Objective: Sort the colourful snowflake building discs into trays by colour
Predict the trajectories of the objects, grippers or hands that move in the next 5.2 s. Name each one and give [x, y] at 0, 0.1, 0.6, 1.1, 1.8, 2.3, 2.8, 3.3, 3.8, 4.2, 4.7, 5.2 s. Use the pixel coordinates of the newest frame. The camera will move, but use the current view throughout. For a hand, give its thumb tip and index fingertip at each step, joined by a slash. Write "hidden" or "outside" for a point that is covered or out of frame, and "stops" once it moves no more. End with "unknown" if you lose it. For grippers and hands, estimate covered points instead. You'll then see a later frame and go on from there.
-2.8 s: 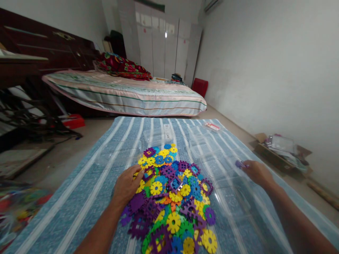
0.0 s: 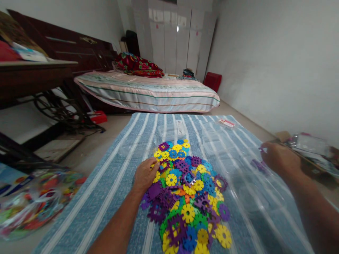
purple square building piece: [263, 149] [259, 158] [268, 174] stops
blue snowflake disc: hidden hidden hidden [204, 174] [252, 200] stops
green snowflake disc: hidden hidden hidden hidden [205, 179] [205, 179] [202, 176] [227, 166] [233, 164] stops
yellow snowflake disc: hidden hidden hidden hidden [202, 170] [202, 170] [202, 170] [202, 170] [199, 169] [206, 158] [213, 145] [213, 145]
right hand: [262, 151]/[259, 148] [255, 157]/[252, 153] [207, 178]/[206, 176] [207, 180]/[202, 174] [222, 189]/[215, 188] [212, 186]/[208, 182] [202, 180]/[203, 177] [221, 164]/[222, 159] [202, 170]/[200, 167] [204, 163]/[201, 163] [197, 179]/[196, 177] [197, 192]/[193, 188]

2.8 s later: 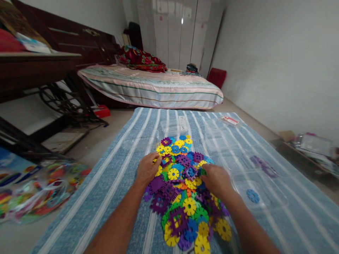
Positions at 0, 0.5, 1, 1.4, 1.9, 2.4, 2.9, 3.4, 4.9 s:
green snowflake disc: [203, 171] [229, 162] [237, 160] stops
yellow snowflake disc: [202, 164] [202, 164] [201, 164] [208, 154] [216, 141] stops
yellow snowflake disc: hidden hidden hidden hidden hidden hidden [190, 183] [199, 181] [219, 143]
right hand: [203, 175]/[204, 172] [223, 160]/[224, 156] [203, 165]/[202, 163] [206, 158]/[203, 159] [198, 174]/[197, 172] [198, 186]/[194, 182] [196, 184]/[195, 189] [205, 181]/[200, 187] [207, 178]/[205, 175]

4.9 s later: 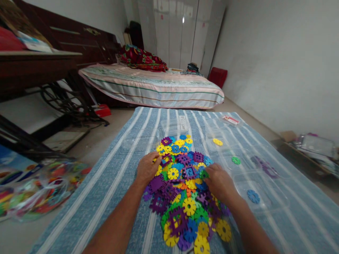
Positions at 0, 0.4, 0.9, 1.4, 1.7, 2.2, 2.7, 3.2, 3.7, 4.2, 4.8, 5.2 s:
green snowflake disc: [204, 174] [214, 172] [235, 161] stops
blue snowflake disc: hidden hidden hidden hidden hidden [203, 184] [249, 188] stops
purple square building piece: hidden hidden hidden hidden hidden hidden [209, 201] [205, 199] [279, 155] [272, 169] hidden hidden
purple square building piece: hidden hidden hidden [224, 178] [224, 178] [224, 178] [224, 178] [224, 178] [224, 178] [221, 177] [219, 173] [258, 154]
right hand: [207, 178]/[205, 175] [212, 171]/[211, 174] [207, 182]/[206, 181] [204, 186]/[202, 190] [201, 186]/[200, 189] [209, 181]/[203, 179] [227, 197]/[222, 191] [211, 202]/[203, 200] [275, 156]/[273, 155] [224, 176]/[220, 177] [221, 180]/[215, 180] [260, 155]/[255, 154]

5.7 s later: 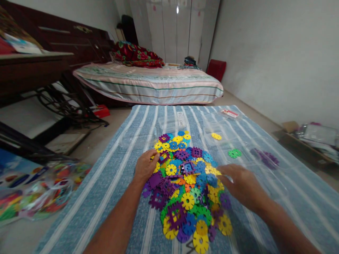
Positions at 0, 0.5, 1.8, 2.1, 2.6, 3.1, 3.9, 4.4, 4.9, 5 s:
purple snowflake disc: hidden [195, 174] [267, 157] [271, 161] hidden hidden hidden hidden hidden hidden
heap of colourful discs: [184, 185] [184, 185] [184, 185] [184, 185] [184, 180] [183, 180] [179, 172] stops
left hand: [158, 155]/[159, 155] [158, 155]/[159, 156] [158, 155]/[159, 155] [158, 155]/[159, 156] [158, 156]/[160, 157] [159, 155]/[159, 153] [169, 206]/[166, 175] [174, 172]/[170, 158] [169, 175]/[167, 165] [168, 176]/[166, 165]
right hand: [221, 174]/[216, 171] [199, 176]/[196, 176] [257, 154]/[259, 153] [203, 199]/[199, 192] [177, 219]/[175, 198] [191, 171]/[190, 164] [186, 185]/[191, 168] [188, 164]/[193, 151] [199, 162]/[196, 157] [199, 163]/[195, 159]

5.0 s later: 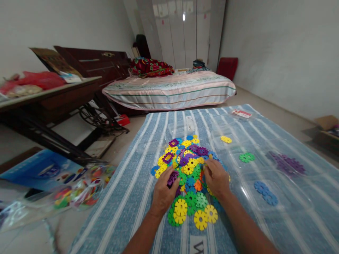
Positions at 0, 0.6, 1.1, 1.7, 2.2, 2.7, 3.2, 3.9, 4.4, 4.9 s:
orange snowflake disc: [198, 186] [201, 182] [200, 183] [218, 119] hidden hidden hidden [212, 128] stops
orange snowflake disc: hidden hidden [199, 190] [199, 190] [199, 190] [199, 190] [199, 190] [199, 185] [205, 155] [213, 128]
left hand: [177, 178]/[175, 168] [178, 183]/[176, 172] [162, 165]/[163, 163] [153, 162]/[155, 163] [154, 162]/[156, 164] stops
right hand: [206, 167]/[203, 162] [200, 181]/[199, 180] [203, 182]/[199, 185] [219, 114]/[221, 118] [210, 125]/[213, 123] [205, 125]/[206, 124] [199, 128]/[204, 128] [199, 188]/[197, 188] [207, 151]/[211, 158] [203, 157]/[204, 161]

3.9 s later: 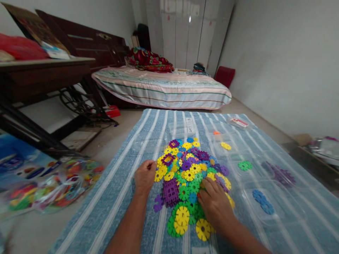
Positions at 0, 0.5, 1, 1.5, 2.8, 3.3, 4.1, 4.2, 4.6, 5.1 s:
orange snowflake disc: [201, 190] [210, 160] [219, 133] stops
green snowflake disc: hidden hidden [194, 190] [197, 190] [251, 164] stops
yellow snowflake disc: [225, 198] [225, 198] [225, 198] [225, 198] [225, 198] [225, 198] [223, 197] [228, 192] [228, 157] [228, 143]
right hand: [200, 194]/[199, 194] [214, 156]/[216, 163] [208, 162]/[208, 166] [195, 195]/[196, 186] [225, 199]/[225, 195] [228, 203]/[224, 204] [233, 198]/[225, 201] [233, 186]/[226, 189] [228, 156]/[228, 157] [218, 178]/[219, 181]

